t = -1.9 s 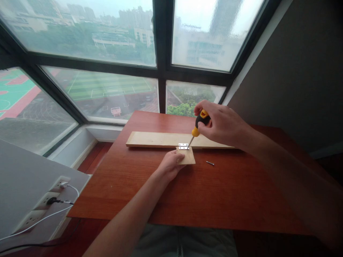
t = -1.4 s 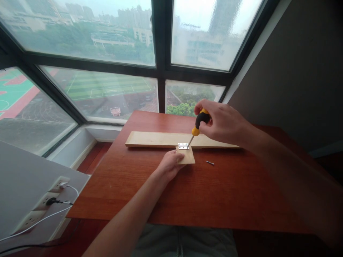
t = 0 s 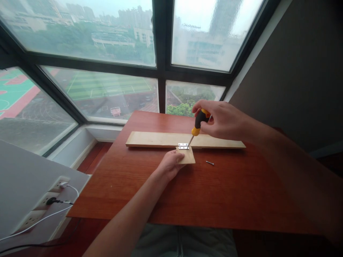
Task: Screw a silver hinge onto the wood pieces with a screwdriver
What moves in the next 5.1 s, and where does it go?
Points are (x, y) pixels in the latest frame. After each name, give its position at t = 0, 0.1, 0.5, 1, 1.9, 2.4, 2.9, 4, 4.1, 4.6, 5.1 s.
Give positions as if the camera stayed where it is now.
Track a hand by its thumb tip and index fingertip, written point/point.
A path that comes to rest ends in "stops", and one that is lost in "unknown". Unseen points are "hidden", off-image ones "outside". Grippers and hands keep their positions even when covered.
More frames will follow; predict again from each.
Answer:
right hand: (200, 124)/(194, 116) (198, 123)/(196, 117) (202, 124)/(193, 116) (201, 127)/(192, 117) (200, 122)/(196, 116) (200, 127)/(194, 119) (199, 126)/(192, 117) (198, 118)/(199, 106) (197, 117)/(206, 106) (198, 119)/(208, 114) (202, 117)/(199, 100)

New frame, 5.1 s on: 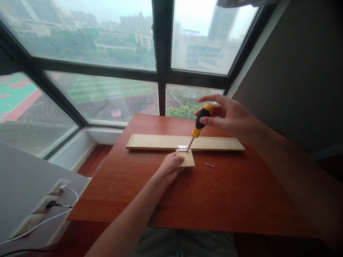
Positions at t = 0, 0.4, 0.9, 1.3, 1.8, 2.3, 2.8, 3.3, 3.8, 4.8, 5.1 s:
yellow and black screwdriver: (198, 129) (216, 145) (191, 148) (190, 148) (191, 147) (190, 147) (194, 142) (212, 159) (215, 163) (221, 137) (210, 129)
small square wood piece: (185, 158) (186, 158) (186, 159) (186, 159) (186, 159) (186, 159) (186, 160) (186, 159) (186, 159) (183, 163) (183, 165)
silver screw: (187, 150) (187, 150) (187, 149) (186, 149) (187, 148) (187, 148) (189, 143) (206, 161) (209, 165) stops
left hand: (186, 160)/(187, 153) (186, 159)/(187, 153) (187, 160)/(187, 154) (186, 160)/(187, 154) (187, 160)/(187, 154) (186, 160)/(187, 155) (187, 161)/(188, 154) (186, 161)/(189, 155) (187, 162)/(189, 155) (183, 161)/(182, 155) (171, 147)/(170, 146)
right hand: (201, 120)/(198, 104) (199, 123)/(196, 123) (187, 149)/(190, 151) (190, 150)/(188, 151) (187, 149)/(191, 150) (190, 150)/(188, 151) (191, 145)/(191, 147) (208, 161)/(207, 162) (213, 163)/(210, 162) (226, 116)/(225, 120) (215, 108)/(213, 115)

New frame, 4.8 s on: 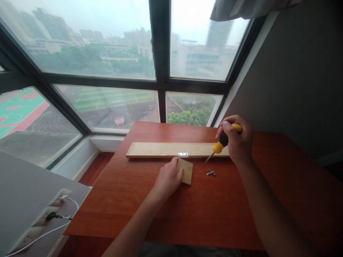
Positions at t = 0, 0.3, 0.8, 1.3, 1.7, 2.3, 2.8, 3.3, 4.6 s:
yellow and black screwdriver: (220, 145) (209, 136) (194, 136) (194, 133) (191, 132) (192, 133) (190, 134) (187, 136) (186, 132)
left hand: (183, 169)/(182, 163) (171, 155)/(170, 154) (178, 154)/(175, 146) (183, 154)/(182, 144) (181, 158)/(182, 146) (182, 157)/(181, 145) (182, 157)/(182, 145) (182, 157)/(182, 147) (181, 160)/(180, 145)
right hand: (224, 123)/(223, 127) (212, 116)/(211, 122) (197, 116)/(197, 124) (195, 112)/(196, 120) (188, 112)/(189, 119) (193, 110)/(194, 118) (189, 112)/(191, 121) (182, 117)/(184, 125) (182, 125)/(183, 122)

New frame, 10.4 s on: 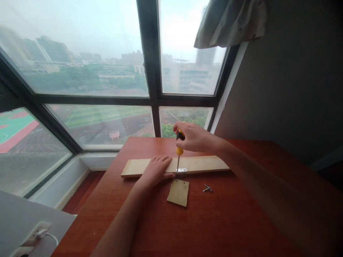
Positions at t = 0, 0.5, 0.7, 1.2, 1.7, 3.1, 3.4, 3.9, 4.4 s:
yellow and black screwdriver: (180, 149) (180, 149) (180, 149) (181, 148) (181, 148) (191, 148) (191, 147) (193, 146) (195, 144)
right hand: (179, 141)/(174, 135) (179, 141)/(177, 137) (174, 135)/(179, 135) (174, 136)/(180, 136) (175, 136)/(179, 136) (193, 140)/(189, 136) (193, 139)/(190, 135) (196, 137)/(193, 133) (198, 134)/(196, 132)

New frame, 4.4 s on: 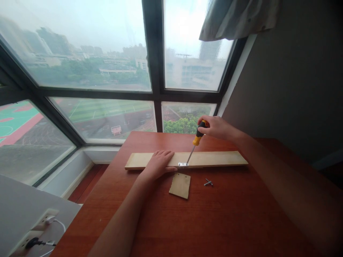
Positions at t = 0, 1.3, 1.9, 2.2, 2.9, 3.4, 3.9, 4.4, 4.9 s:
yellow and black screwdriver: (197, 139) (192, 144) stops
right hand: (200, 129)/(199, 127) (188, 130)/(189, 123) (189, 132)/(190, 123) (189, 130)/(194, 126) (192, 132)/(191, 129) (189, 133)/(188, 128) (191, 132)/(189, 128) (193, 130)/(190, 128) (190, 133)/(192, 127)

